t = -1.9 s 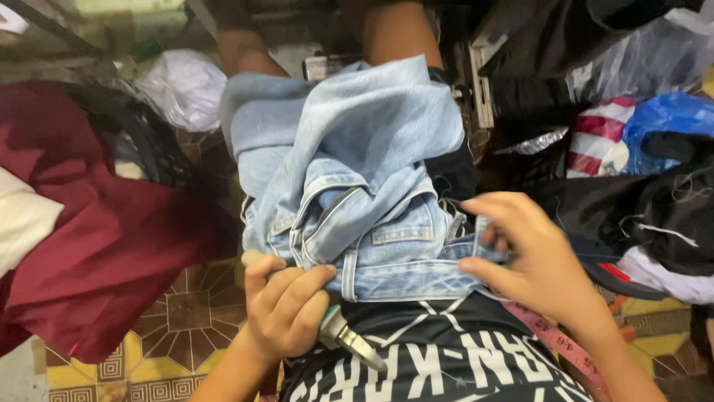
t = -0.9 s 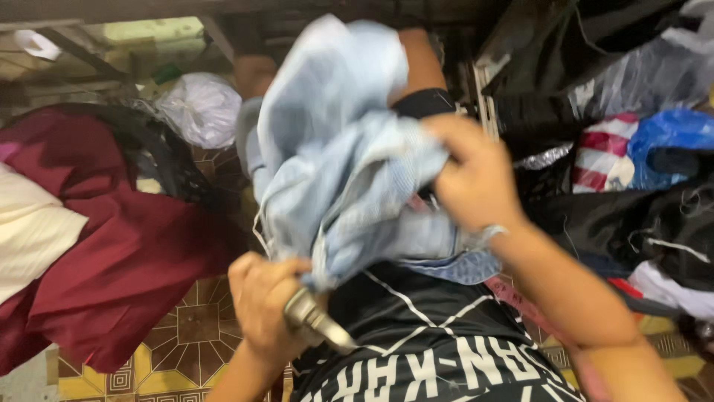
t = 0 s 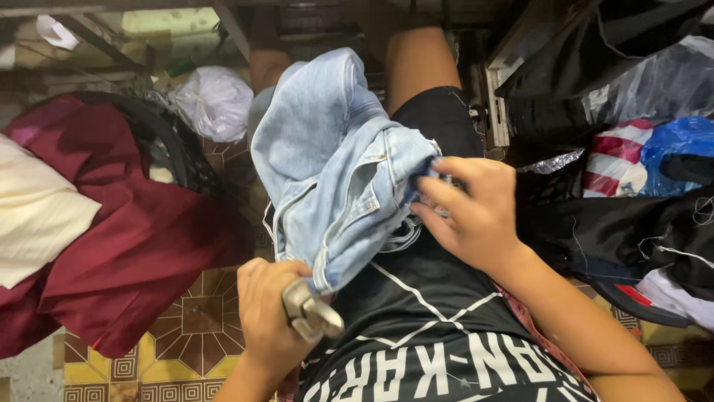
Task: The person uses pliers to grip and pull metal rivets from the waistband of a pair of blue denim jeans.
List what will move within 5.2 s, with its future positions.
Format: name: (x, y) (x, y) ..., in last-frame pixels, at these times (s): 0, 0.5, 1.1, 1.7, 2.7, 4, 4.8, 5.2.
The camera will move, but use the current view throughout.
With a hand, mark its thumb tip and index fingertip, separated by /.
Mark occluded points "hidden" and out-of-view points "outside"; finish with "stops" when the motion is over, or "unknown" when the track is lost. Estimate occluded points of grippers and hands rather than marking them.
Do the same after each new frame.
light blue denim jeans: (335, 168) (364, 167) (366, 166) (360, 171) (374, 136) (369, 161) (384, 144) (390, 147)
teal-handled cutting pliers: (303, 307) (392, 312) (350, 284) (339, 311) (343, 167) (354, 211) (325, 168) (326, 168)
left hand: (321, 296)/(304, 284) (383, 291)/(379, 281) (395, 267)/(364, 241) (367, 333)/(382, 286) (331, 162)/(353, 124) (350, 229)/(373, 202) (341, 154)/(359, 129) (336, 164)/(369, 131)
right hand: (411, 200)/(420, 184) (481, 178)/(447, 184) (443, 163)/(428, 152) (445, 192)/(430, 167) (459, 204)/(445, 175) (461, 207)/(449, 172) (460, 217)/(455, 181) (460, 221)/(454, 184)

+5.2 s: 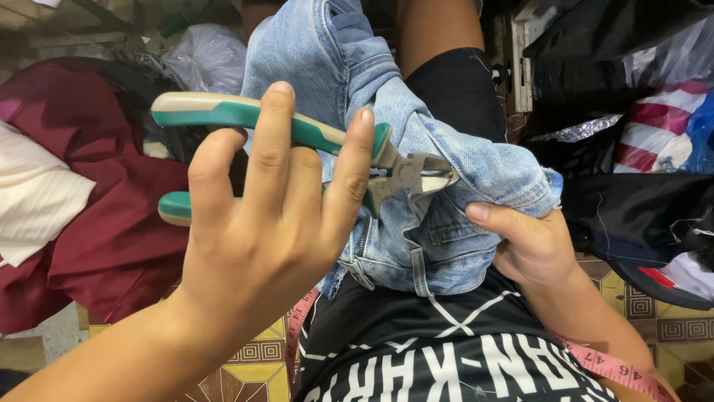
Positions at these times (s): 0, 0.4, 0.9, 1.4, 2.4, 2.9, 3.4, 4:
light blue denim jeans: (396, 123) (399, 126) (380, 126) (375, 131) (374, 137) (378, 131) stops
teal-handled cutting pliers: (315, 162) (318, 165) (326, 192) (332, 207) (351, 207) (342, 188) (353, 180) (372, 181)
left hand: (326, 156)/(367, 113) (325, 157)/(364, 116) (332, 173)/(348, 136) (350, 200)/(369, 149) (350, 192)/(357, 175) (349, 166)/(343, 166) (337, 183)/(350, 178) (364, 203)/(372, 167)
right hand: (475, 209)/(469, 167) (470, 210)/(467, 169) (470, 210)/(472, 171) (469, 207)/(473, 168) (469, 208)/(475, 173) (461, 205)/(470, 172) (454, 188)/(463, 153) (464, 159)/(457, 140)

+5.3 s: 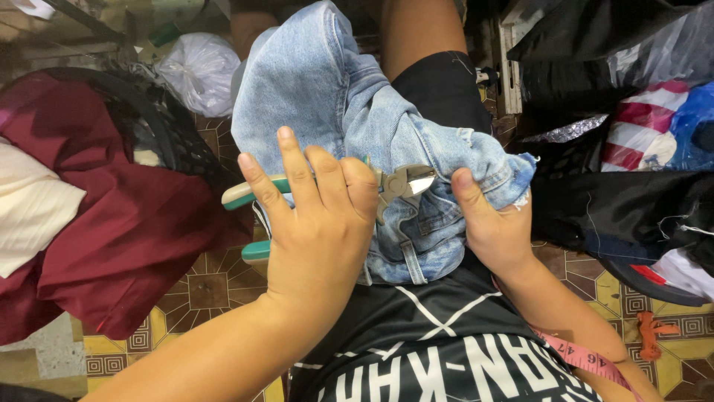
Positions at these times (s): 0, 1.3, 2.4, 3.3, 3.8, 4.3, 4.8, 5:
light blue denim jeans: (363, 136) (358, 140) (362, 134) (362, 133) (358, 120) (347, 128) stops
teal-handled cutting pliers: (340, 201) (364, 192) (358, 199) (373, 189) (373, 174) (369, 197) (375, 214) (374, 214)
left hand: (341, 171)/(345, 172) (353, 199)/(359, 174) (373, 171)/(356, 167) (364, 192)/(366, 166) (365, 187)/(367, 158) (361, 199)/(363, 186) (366, 212)/(369, 193) (368, 223)/(374, 194)
right hand: (458, 172)/(457, 158) (438, 150)/(432, 128) (460, 155)/(461, 133) (465, 141)/(465, 111) (499, 239)/(495, 222) (409, 205)/(398, 185) (442, 194)/(432, 158) (436, 187)/(427, 175)

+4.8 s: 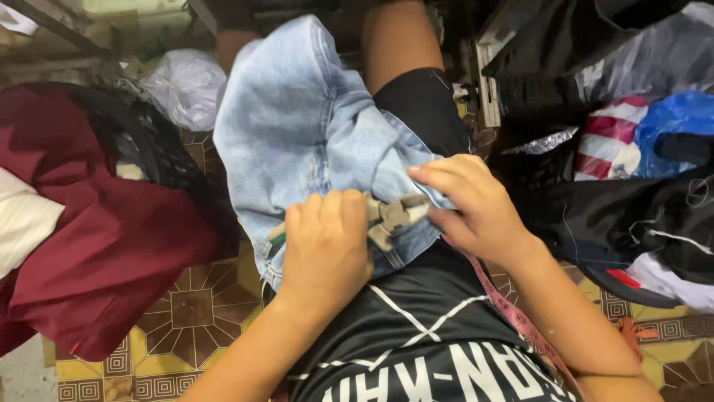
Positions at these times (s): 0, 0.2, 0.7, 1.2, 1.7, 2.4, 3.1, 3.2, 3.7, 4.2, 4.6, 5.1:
light blue denim jeans: (329, 145) (328, 146) (327, 144) (318, 154) (319, 159) (320, 162) (318, 135) (321, 130) (333, 127) (335, 125) (339, 133) (343, 138)
teal-handled cutting pliers: (359, 226) (358, 226) (365, 223) (370, 242) (370, 246) (374, 246) (380, 185) (381, 183) (405, 176) (410, 159) (399, 173) (408, 201)
left hand: (350, 224)/(353, 205) (353, 235)/(358, 206) (367, 249)/(363, 218) (365, 239)/(358, 215) (359, 228)/(357, 229) (360, 235)/(364, 230) (370, 208)/(369, 176) (374, 202)/(373, 171) (395, 167)/(391, 171) (384, 201)/(363, 154) (380, 220)/(356, 180) (398, 244)/(360, 208)
right hand: (423, 206)/(412, 171) (417, 199)/(408, 188) (434, 198)/(416, 181) (431, 202)/(418, 190) (434, 202)/(422, 194) (447, 217)/(427, 192) (420, 221)/(415, 176) (396, 219)/(402, 193) (425, 130)/(397, 141) (444, 113)/(410, 111) (389, 169)/(395, 150) (409, 229)/(421, 213)

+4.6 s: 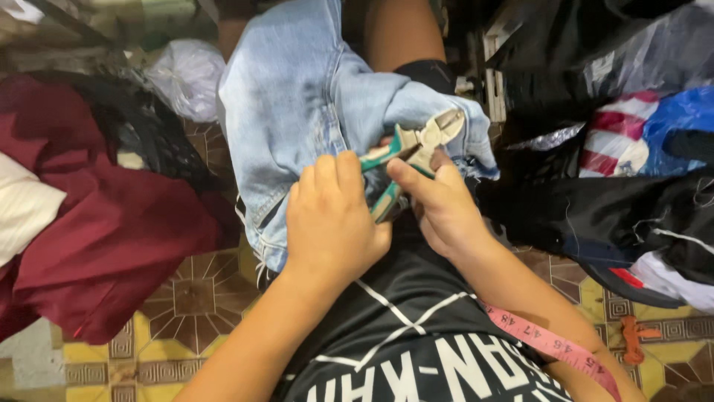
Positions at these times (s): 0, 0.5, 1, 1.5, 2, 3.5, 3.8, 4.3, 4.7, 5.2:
light blue denim jeans: (335, 123) (339, 128) (334, 123) (328, 115) (322, 104) (288, 95) (293, 96) (298, 99) stops
teal-handled cutting pliers: (396, 165) (404, 194) (405, 183) (411, 147) (406, 132) (359, 82) (357, 75) (361, 81) stops
left hand: (375, 212)/(351, 172) (393, 237)/(354, 199) (396, 235)/(360, 196) (399, 193)/(374, 150) (402, 171)/(379, 134) (371, 120)/(340, 90) (365, 96)/(340, 66) (378, 111)/(342, 73) (384, 101)/(347, 70) (389, 102)/(344, 66)
right hand: (385, 161)/(393, 141) (403, 222)/(418, 206) (393, 211)/(348, 158) (397, 122)/(389, 145) (391, 107)/(384, 128) (336, 61)/(347, 80) (335, 37)/(336, 47) (335, 56)/(337, 61) (342, 69)/(353, 74) (338, 61)/(346, 66)

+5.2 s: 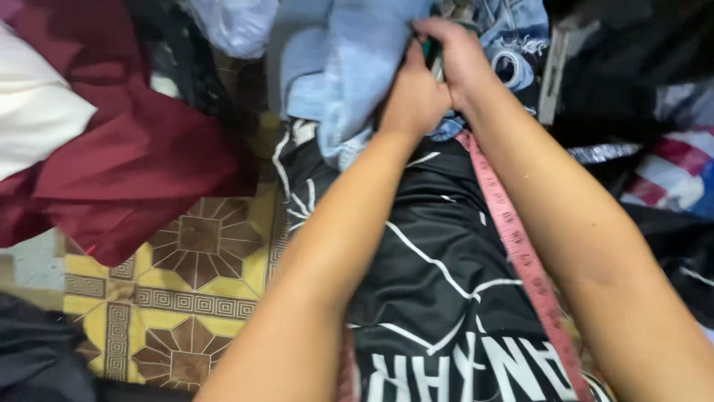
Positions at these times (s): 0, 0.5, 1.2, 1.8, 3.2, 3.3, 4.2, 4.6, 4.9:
light blue denim jeans: (363, 61) (375, 65) (380, 60) (376, 69) (374, 73) (372, 74) (364, 60) (355, 54) (353, 56)
teal-handled cutting pliers: (435, 54) (448, 70) (460, 83) (463, 93) (460, 93) (460, 94) (450, 60) (428, 55) (422, 64)
left hand: (459, 80)/(419, 29) (434, 123)/(416, 87) (420, 109)/(422, 64) (427, 101)/(427, 71) (423, 106)/(422, 78) (420, 102)/(420, 86) (439, 108)/(421, 56) (427, 96)/(398, 42) (431, 106)/(392, 42)
right hand: (417, 23)/(425, 30) (481, 92)/(474, 82) (524, 51)/(520, 37) (543, 59)/(534, 40) (546, 56)/(571, 13) (547, 58)/(571, 15) (443, 38)/(409, 48) (407, 27)/(396, 32) (397, 41)/(391, 45)

